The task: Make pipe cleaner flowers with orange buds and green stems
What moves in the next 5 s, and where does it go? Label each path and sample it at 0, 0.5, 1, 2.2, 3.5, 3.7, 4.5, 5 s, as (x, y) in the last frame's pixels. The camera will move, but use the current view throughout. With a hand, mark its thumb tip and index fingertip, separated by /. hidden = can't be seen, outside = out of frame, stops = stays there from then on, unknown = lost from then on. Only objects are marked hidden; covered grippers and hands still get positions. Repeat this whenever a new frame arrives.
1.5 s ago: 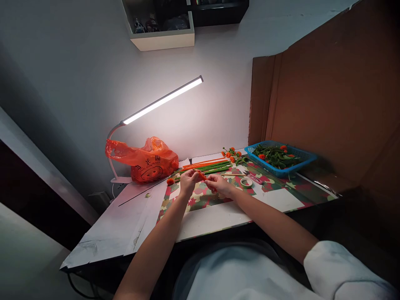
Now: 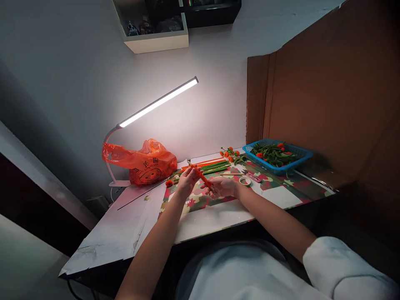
thin wooden stick: (206, 182) (202, 180) (203, 183) (204, 176) (203, 173) (203, 174) (208, 181) (206, 180)
left hand: (195, 168)/(196, 168) (200, 171)/(198, 173) (202, 172)/(197, 174) (203, 174)/(206, 172) (205, 176)/(204, 174) (205, 177)/(204, 175) (204, 175)/(205, 172) (206, 178)/(207, 174)
right hand: (205, 178)/(203, 187) (202, 192)/(205, 194) (203, 192)/(203, 194) (205, 177)/(203, 181) (208, 178)/(203, 176) (206, 178)/(204, 178) (205, 178)/(207, 183) (203, 186)/(207, 187)

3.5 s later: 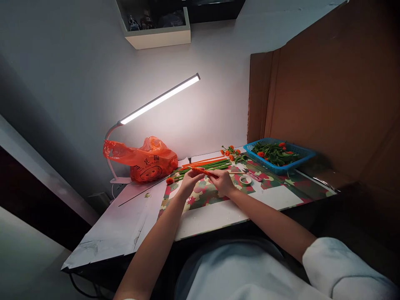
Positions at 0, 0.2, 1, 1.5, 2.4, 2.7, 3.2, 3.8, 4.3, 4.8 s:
coiled orange pipe cleaner: (202, 172) (201, 171) (208, 179) (205, 177) (205, 176) (208, 182) stops
thin wooden stick: (204, 172) (204, 172) (208, 179) (207, 178) (207, 179) (208, 182) stops
right hand: (208, 176)/(203, 174) (207, 176)/(204, 176) (206, 177)/(207, 181) (204, 184)/(208, 185) (205, 180)/(207, 186) (207, 179)/(208, 185) (206, 180)/(208, 187) (206, 181)/(208, 186) (206, 182)/(208, 188) (207, 178)/(205, 186)

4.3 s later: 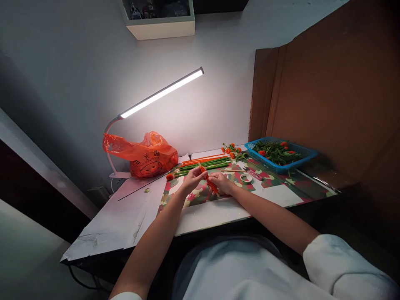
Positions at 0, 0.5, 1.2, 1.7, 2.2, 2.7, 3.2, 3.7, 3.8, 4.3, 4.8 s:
coiled orange pipe cleaner: (208, 180) (209, 180) (206, 177) (198, 172) (200, 172) (205, 171) (202, 169) (198, 167) (197, 167) (173, 162) (179, 164)
thin wooden stick: (208, 180) (209, 180) (207, 179) (203, 177) (205, 178) (207, 175) (205, 173) (202, 171) (203, 172) (204, 165) (201, 180)
left hand: (209, 172)/(206, 175) (208, 170)/(206, 174) (208, 171)/(206, 173) (187, 159)/(189, 159) (194, 162)/(196, 163) (206, 169)/(208, 170) (198, 163)/(200, 165) (205, 173)/(206, 170) (206, 174)/(206, 172) (186, 162)/(183, 162) (192, 169)/(188, 168)
right hand: (206, 179)/(208, 184) (208, 175)/(206, 182) (203, 176)/(207, 183) (204, 175)/(203, 184) (203, 177)/(203, 183) (204, 172)/(205, 177) (204, 173)/(205, 180) (205, 172)/(206, 178) (205, 172)/(208, 179) (215, 166)/(220, 171) (212, 173)/(212, 173)

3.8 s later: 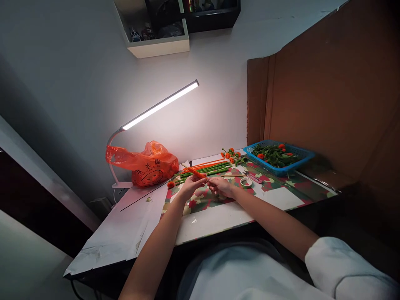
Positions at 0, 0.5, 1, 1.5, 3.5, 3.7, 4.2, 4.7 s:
coiled orange pipe cleaner: (197, 173) (174, 170) (179, 171) (189, 186) (195, 186) (195, 186) (190, 179) (184, 177)
green pipe cleaner: hidden hidden hidden hidden hidden (209, 168) (207, 161) (245, 154)
left hand: (206, 180)/(206, 178) (186, 169)/(184, 169) (192, 176)/(188, 174) (192, 173)/(192, 177) (192, 171)/(195, 177) (192, 171)/(196, 177) (181, 172)/(188, 175) (181, 173)/(182, 175)
right hand: (205, 178)/(208, 185) (214, 172)/(220, 177) (213, 179)/(213, 178) (212, 175)/(212, 177) (218, 173)/(212, 172) (218, 174)/(212, 173) (217, 166)/(215, 166) (226, 153)/(224, 159)

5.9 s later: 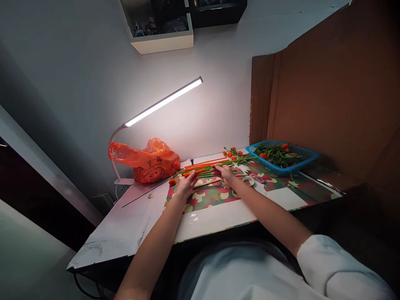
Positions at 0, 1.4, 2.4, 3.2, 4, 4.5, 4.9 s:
coiled orange pipe cleaner: (189, 174) (185, 173) (192, 176) (190, 173) (210, 181) (214, 177) (213, 178)
green pipe cleaner: (226, 165) (211, 166) (205, 173) (197, 171) (212, 176) (216, 169) (217, 171)
left hand: (195, 171)/(193, 171) (191, 168)/(189, 169) (201, 172)/(199, 171) (198, 170)/(196, 170) (200, 177)/(201, 182) (210, 178)/(207, 174) (208, 178)/(210, 176)
right hand: (213, 165)/(213, 167) (221, 161)/(222, 163) (208, 172)/(209, 172) (214, 168)/(214, 169) (211, 167)/(212, 167) (214, 164)/(214, 165) (218, 164)/(217, 163)

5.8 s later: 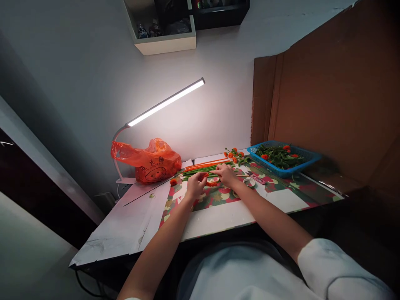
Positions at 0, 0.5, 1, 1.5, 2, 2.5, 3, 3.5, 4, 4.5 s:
coiled orange pipe cleaner: (212, 184) (213, 183) (213, 184) (212, 181) (208, 175) (206, 174) (207, 171) stops

